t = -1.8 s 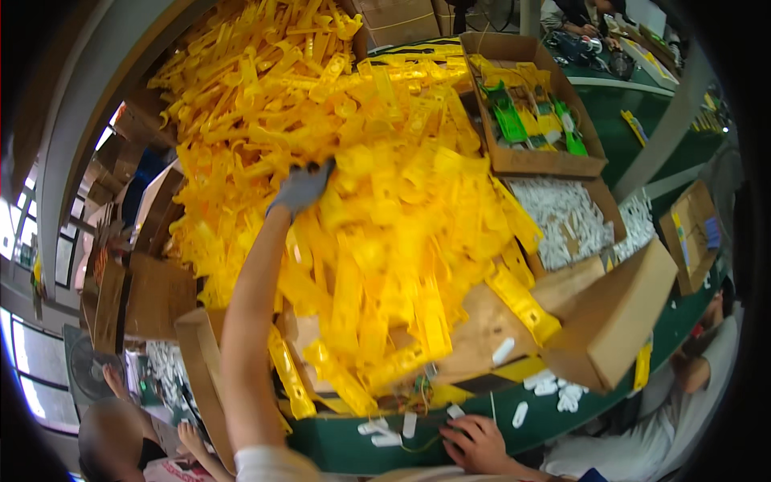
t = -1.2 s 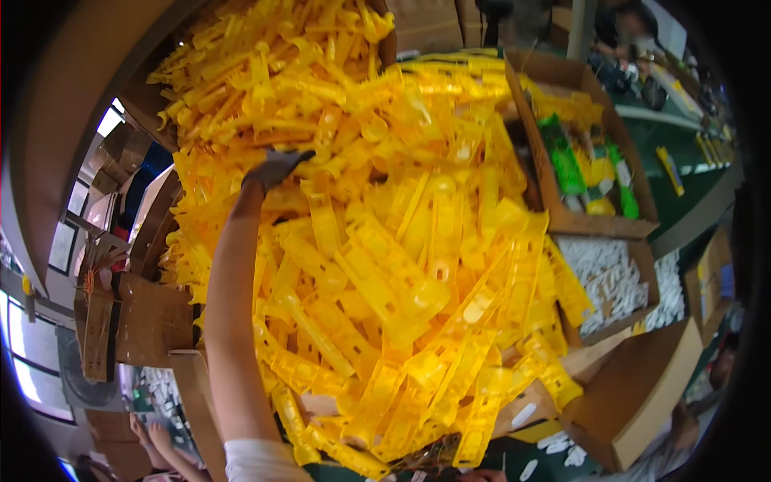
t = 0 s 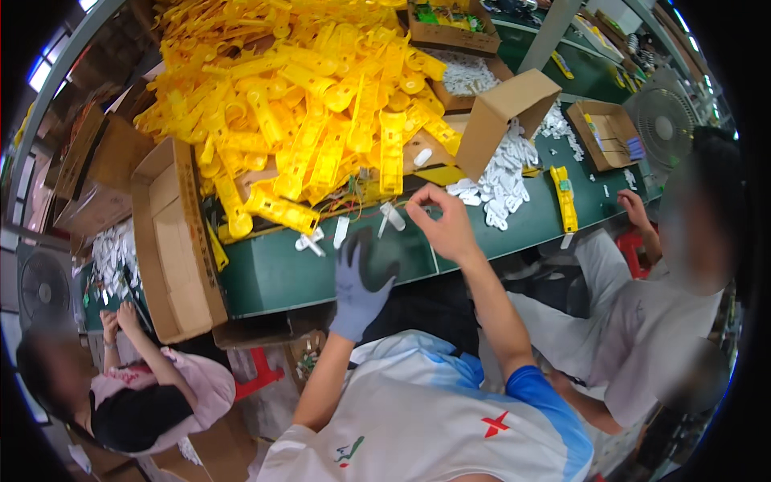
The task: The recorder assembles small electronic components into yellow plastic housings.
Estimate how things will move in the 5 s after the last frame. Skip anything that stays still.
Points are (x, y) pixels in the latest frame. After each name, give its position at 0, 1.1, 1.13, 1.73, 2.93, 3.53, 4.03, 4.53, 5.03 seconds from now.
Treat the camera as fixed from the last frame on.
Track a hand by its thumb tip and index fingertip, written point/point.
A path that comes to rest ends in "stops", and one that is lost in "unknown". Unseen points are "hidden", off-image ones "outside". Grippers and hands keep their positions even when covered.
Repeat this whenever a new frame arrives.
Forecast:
yellow plastic housing: (392, 153) (392, 153) (392, 153) (392, 153) (392, 153) (392, 153) (390, 128) (409, 220) (413, 238)
green circuit board with wires: (416, 211) (408, 243) (405, 244) (383, 255) (370, 262) (398, 265) (434, 253) (434, 294) (415, 222)
left hand: (391, 265)/(367, 230) (367, 287)/(361, 263) (368, 282)/(361, 257) (368, 259)/(359, 238) (339, 275)/(323, 249) (388, 270)/(381, 264) (401, 154)/(367, 143) (411, 227)/(411, 205) (394, 229)/(413, 225)
right hand: (411, 209)/(415, 210) (414, 252)/(399, 231) (411, 257)/(395, 234) (400, 268)/(389, 247) (386, 259)/(380, 253) (410, 264)/(407, 258) (447, 255)/(445, 248) (448, 284)/(442, 279) (426, 224)/(424, 221)

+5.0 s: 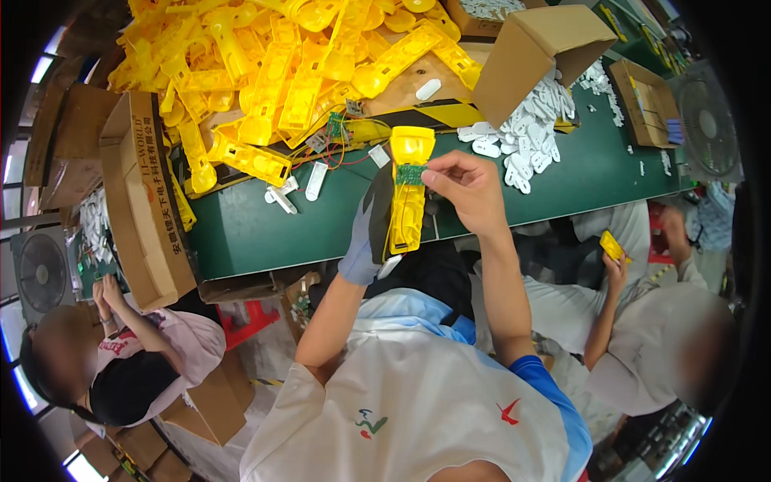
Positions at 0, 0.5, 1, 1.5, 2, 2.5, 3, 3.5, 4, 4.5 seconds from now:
yellow plastic housing: (407, 193) (397, 199) (397, 202) (396, 203) (390, 208) (396, 213) (391, 218) (382, 221) (379, 217) (389, 217)
green circuit board with wires: (410, 175) (393, 184) (396, 188) (393, 186) (380, 190) (379, 194) (381, 196) (370, 202) (372, 195) (380, 199)
white oval plastic piece: (457, 173) (457, 173) (457, 173) (457, 173) (457, 173) (457, 173) (457, 173) (457, 173) (437, 224) (429, 218)
left hand: (383, 181)/(409, 175) (377, 186)/(400, 170) (376, 190)/(398, 172) (375, 190)/(396, 173) (382, 195)/(388, 197) (388, 198)/(397, 189) (385, 200)/(391, 187) (380, 202)/(386, 203) (367, 191)/(390, 191) (386, 196)/(394, 186)
right hand: (423, 178)/(422, 173) (417, 182)/(417, 174) (422, 183)/(422, 174) (419, 182)/(419, 173) (404, 187)/(408, 187) (402, 189)/(413, 198) (401, 219)/(405, 198) (429, 215)/(434, 198) (443, 245)/(444, 236) (431, 219)/(433, 205)

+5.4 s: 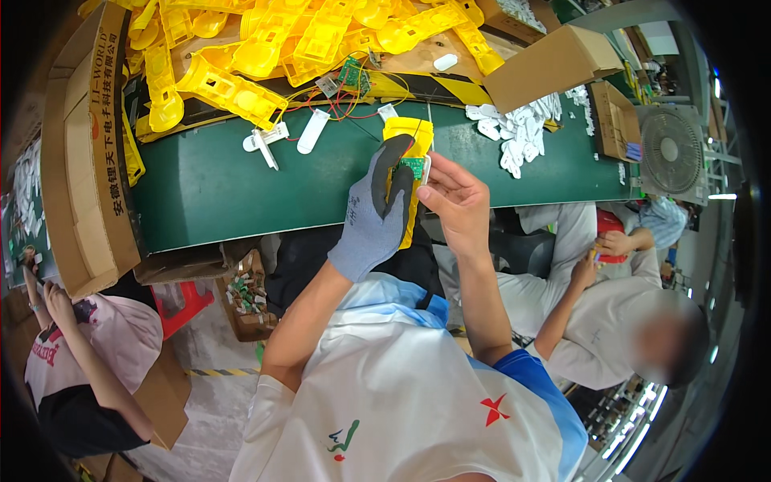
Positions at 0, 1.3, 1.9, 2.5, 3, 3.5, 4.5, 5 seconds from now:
yellow plastic housing: (411, 181) (427, 152) (582, 163) (636, 195) (636, 195) (636, 195) (636, 195) hidden
green circuit board with wires: (412, 169) hidden (583, 162) (645, 187) (645, 187) (645, 187) (645, 187) hidden
green circuit board with wires: hidden hidden hidden hidden (410, 76) (452, 42) (473, 54) (474, 96)
tangle of wired circuit boards: (351, 82) (351, 82) (351, 82) (351, 82) (380, 96) (394, 36) (382, 87) (388, 87)
left hand: (408, 175)/(405, 141) (421, 188)/(417, 156) (386, 188)/(373, 135) (343, 152)/(312, 105) (332, 153)/(306, 110) (296, 76)/(294, 62) (397, 149)/(381, 100) (341, 117)/(345, 96)
right hand: (418, 192)/(426, 150) (431, 206)/(435, 165) (568, 173)/(588, 159) (415, 93)/(422, 81) (435, 66)/(427, 73) (420, 48)/(413, 51) (445, 30)/(426, 34) (476, 61)/(459, 60)

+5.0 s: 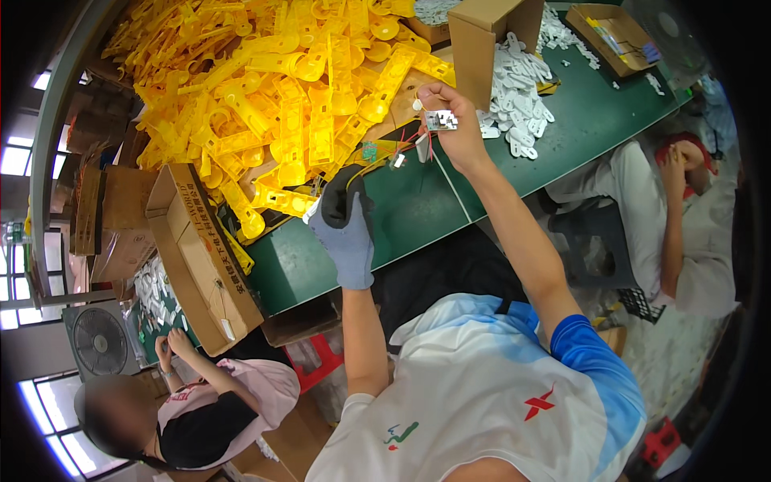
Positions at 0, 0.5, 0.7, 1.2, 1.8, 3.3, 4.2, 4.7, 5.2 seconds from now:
green circuit board with wires: (440, 120) (399, 163) (382, 174) (378, 190) (371, 195) (394, 253) (400, 259) (406, 247) (427, 250)
tangle of wired circuit boards: (370, 157) (368, 153) (368, 152) (366, 176) stops
left hand: (358, 189)/(354, 174) (379, 176)/(377, 167) (372, 165)/(375, 163) (341, 170)/(329, 148) (369, 218)/(346, 189) (382, 249)/(376, 228) (412, 272)/(383, 235) (398, 258)/(380, 241) (422, 267)/(408, 254)
right hand: (420, 95)/(413, 100) (397, 130)/(402, 127) (391, 161)/(398, 159) (410, 171)/(412, 169) (403, 165)/(393, 179) (403, 254)/(396, 280) (418, 269)/(411, 264) (415, 257)/(413, 246) (433, 250)/(430, 241)

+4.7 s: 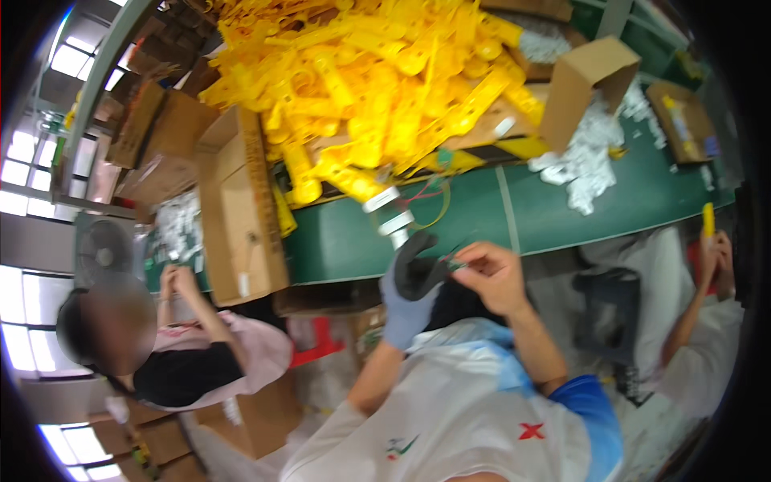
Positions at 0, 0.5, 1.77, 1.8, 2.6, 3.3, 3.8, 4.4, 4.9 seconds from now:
yellow plastic housing: (373, 120) (373, 120) (440, 268) (446, 271) (449, 266) (451, 267) (452, 275) (460, 277) (473, 272)
green circuit board with wires: (451, 263) (469, 271) (451, 310) (450, 295) (459, 252) (452, 251) (454, 256) (457, 260) (468, 256)
left hand: (439, 271)/(429, 250) (458, 286)/(451, 270) (414, 228)/(442, 221) (421, 235)/(446, 227) (438, 249)/(450, 235) (441, 254)/(445, 239) (442, 255)/(449, 246) (463, 260)/(459, 255) (469, 253)/(465, 253)
right hand: (456, 275)/(457, 263) (473, 273)/(474, 263) (463, 312)/(463, 305) (465, 301)/(466, 294) (468, 255)/(470, 247) (465, 251)/(466, 257) (464, 258)/(469, 266) (471, 260)/(472, 269) (483, 262)/(483, 268)

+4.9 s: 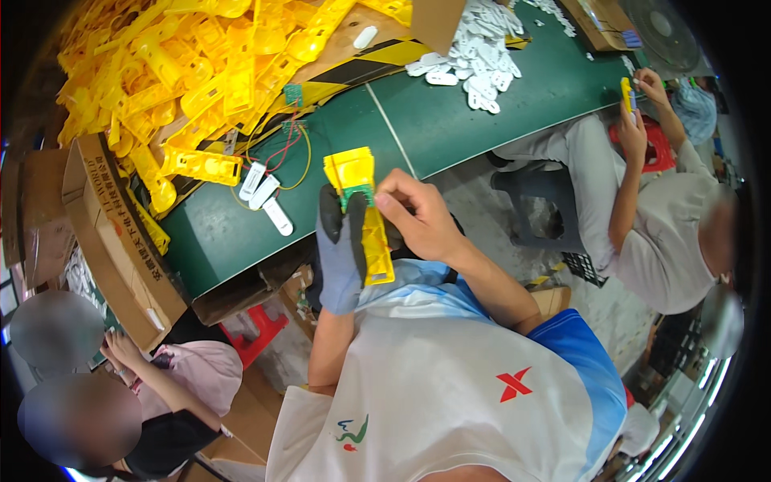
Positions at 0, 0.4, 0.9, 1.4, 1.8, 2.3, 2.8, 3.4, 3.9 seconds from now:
white oval plastic piece: hidden hidden hidden hidden hidden hidden (417, 152) (393, 188) (394, 191)
left hand: (357, 194)/(354, 193) (354, 191)/(352, 190) (359, 190)/(355, 187) (364, 190)/(357, 181) (361, 202)/(343, 175) (358, 193)/(359, 180) (358, 185)/(360, 172) (366, 190)/(366, 179) (366, 191)/(365, 180)
right hand: (378, 198)/(382, 205) (375, 199)/(378, 205) (377, 211)/(372, 187) (377, 195)/(378, 193) (374, 210)/(384, 215) (469, 113)/(471, 111) (429, 147)/(424, 142) (386, 192)/(390, 194) (388, 196)/(391, 190)

